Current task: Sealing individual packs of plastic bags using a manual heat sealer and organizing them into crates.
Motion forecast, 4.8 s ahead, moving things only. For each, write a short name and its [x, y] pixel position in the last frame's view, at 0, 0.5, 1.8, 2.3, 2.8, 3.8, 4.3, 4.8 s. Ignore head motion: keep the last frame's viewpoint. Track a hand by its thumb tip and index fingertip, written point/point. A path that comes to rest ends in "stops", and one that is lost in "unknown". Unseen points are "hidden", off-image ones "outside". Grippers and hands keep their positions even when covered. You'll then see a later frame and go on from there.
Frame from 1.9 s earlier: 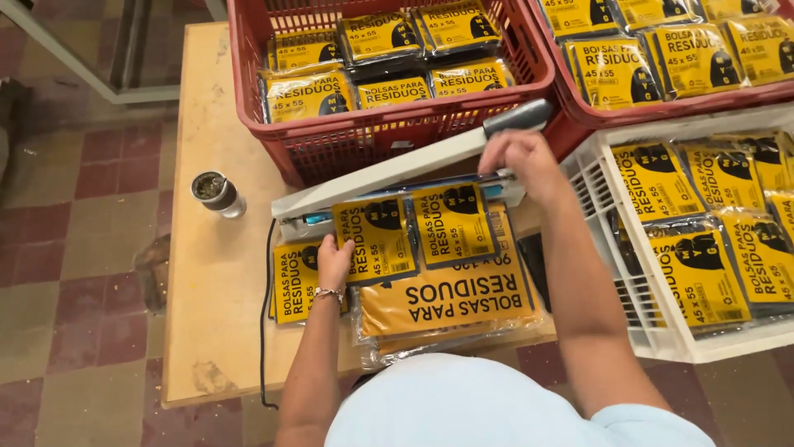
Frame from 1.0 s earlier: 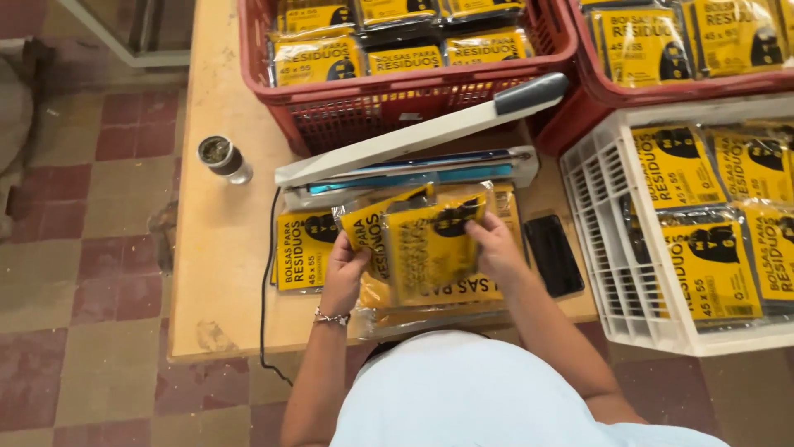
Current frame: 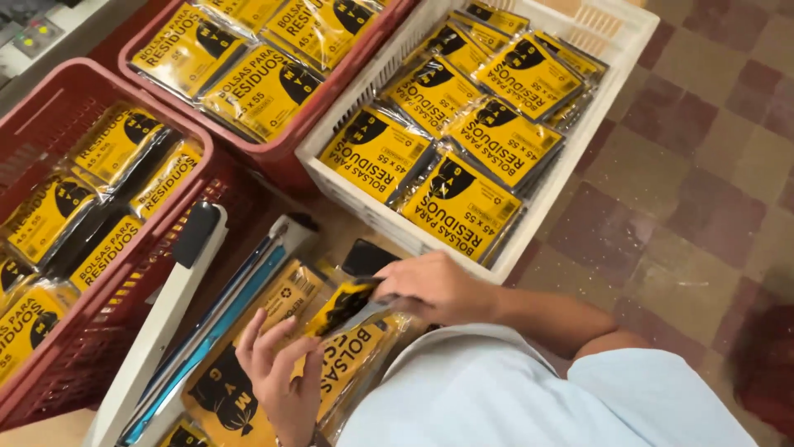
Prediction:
small yellow bag pack: [184, 436] [184, 436] outside outside [283, 401] [238, 382] stops
small yellow bag pack: hidden hidden hidden hidden [279, 401] [287, 312] [269, 311] [266, 310]
left hand: [319, 343]/[316, 341] [291, 417]/[282, 416] outside outside [225, 437]/[226, 419] [191, 393]/[176, 403] [187, 391]/[180, 406] [183, 393]/[177, 406]
right hand: [390, 302]/[373, 299] [217, 120]/[217, 119] unknown

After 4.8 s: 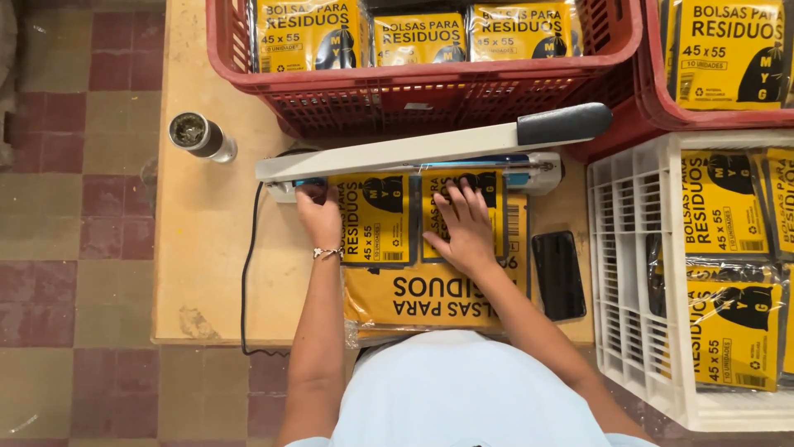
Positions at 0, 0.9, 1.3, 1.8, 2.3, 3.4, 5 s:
heat sealer lever arm: [434, 145] [429, 148] [407, 160] [414, 167] [423, 172] [421, 166] [385, 138]
small yellow bag pack: [372, 220] [375, 219] [377, 217] [371, 223] [372, 223] [370, 222] [382, 248]
small yellow bag pack: [462, 216] [460, 219] [460, 219] [460, 219] [460, 219] [460, 219] [453, 286]
left hand: [332, 188]/[321, 192] [333, 183]/[320, 191] [333, 190]/[321, 192] [349, 212]/[330, 208] [357, 218]/[343, 215] [355, 220]/[342, 217] [354, 270]/[352, 263]
right hand: [422, 232]/[434, 197] [449, 114]/[464, 111] [449, 149]/[461, 139] [445, 157]/[463, 143] [446, 157]/[467, 146] [445, 158]/[468, 152] [489, 268]/[492, 249]

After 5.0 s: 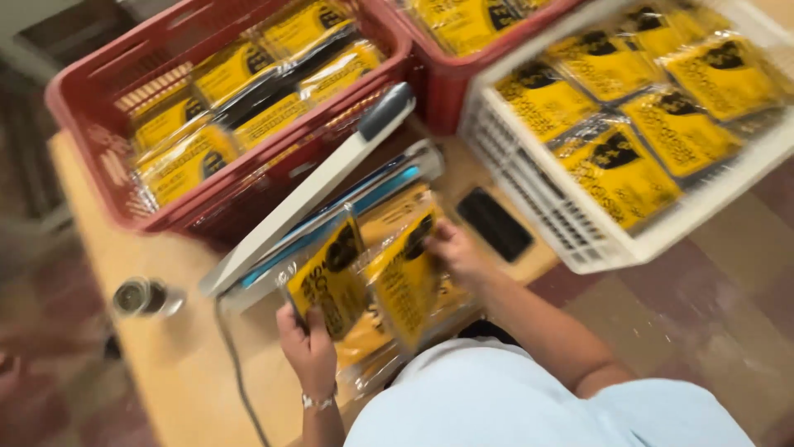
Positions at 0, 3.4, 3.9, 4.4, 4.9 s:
stack of yellow bag packs: [233, 72] [227, 77] [234, 76] [172, 59] [117, 305]
right hand: [422, 243]/[418, 229] [221, 63]/[241, 90] [232, 71]/[244, 82] [177, 58]/[187, 62] [143, 285]/[163, 265]

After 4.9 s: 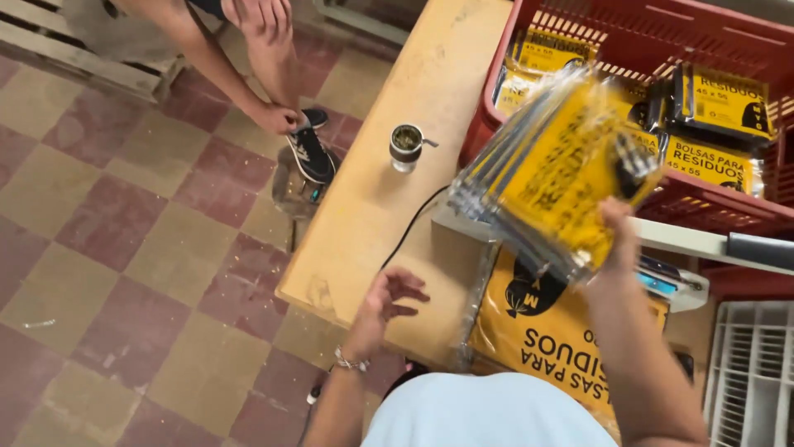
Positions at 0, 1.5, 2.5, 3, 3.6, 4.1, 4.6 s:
stack of yellow bag packs: [564, 174] [391, 270] [435, 276] [442, 273] stops
small yellow bag pack: hidden [385, 265] [414, 267] [486, 311] [522, 342] [562, 361] [544, 320]
left hand: [379, 287]/[410, 280] [376, 264]/[363, 255] [411, 270]/[396, 268] [489, 317]/[468, 314] [514, 341]/[505, 332] [548, 350]/[545, 326] [530, 300]/[530, 296]
right hand: [583, 178]/[587, 175] [682, 377]/[710, 370] [638, 363]/[698, 365] [634, 357]/[696, 361] [637, 354]/[687, 357] [665, 362]/[680, 328] [627, 315]/[634, 306]

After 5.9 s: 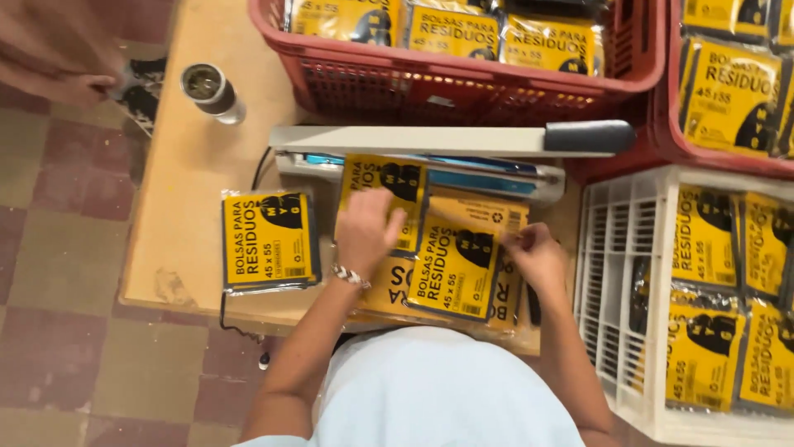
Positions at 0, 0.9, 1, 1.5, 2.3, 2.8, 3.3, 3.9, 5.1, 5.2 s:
heat sealer lever arm: [452, 139] [452, 139] [452, 139] [452, 139] [452, 139] [452, 139] [452, 139] [452, 139] [420, 156] [415, 151]
small yellow bag pack: [455, 267] [487, 251] [489, 251] [463, 226] [469, 212] [468, 213] [468, 213] [467, 213] [463, 217] [463, 219]
left hand: [402, 210]/[393, 201] [446, 221]/[447, 217] [449, 232]/[455, 230] [434, 183]/[428, 182] [446, 234]/[422, 187] [428, 225]/[417, 186] [428, 226]/[414, 186] [468, 255]/[461, 208] [464, 264]/[467, 212] [460, 255]/[457, 212]
right hand: [502, 240]/[519, 236] [540, 237]/[563, 218] [541, 255]/[564, 238] [514, 192]/[526, 185] [439, 216]/[451, 187] [433, 229]/[439, 194] [433, 229]/[438, 196] [497, 179]/[499, 169] [486, 145]/[492, 138] [475, 146]/[492, 142]

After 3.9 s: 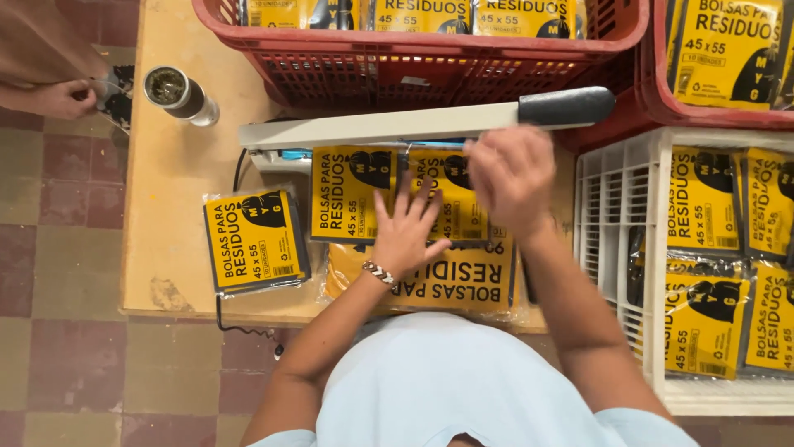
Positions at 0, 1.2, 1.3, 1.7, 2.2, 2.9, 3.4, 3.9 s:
heat sealer lever arm: [427, 123] [396, 141] [389, 137] [402, 141] [405, 141] [410, 142] [403, 136] [431, 115]
small yellow bag pack: [354, 194] [354, 194] [354, 194] [364, 189] [367, 189] [368, 192] [372, 186] [359, 195]
small yellow bag pack: [449, 196] [445, 201] [444, 203] [435, 187] stops
left hand: [453, 239]/[442, 192] [450, 249]/[449, 195] [443, 240]/[437, 196] [342, 198]/[302, 177] [331, 191]/[325, 190] [331, 192]/[326, 192] [332, 188]/[324, 183] [331, 212]/[326, 188]
right hand: [468, 161]/[469, 149] [463, 124]/[471, 115] [449, 126]/[469, 119] [448, 130]/[471, 118] [451, 130]/[477, 124] [456, 129]/[481, 120] [453, 129]/[477, 117] [454, 183]/[463, 192]

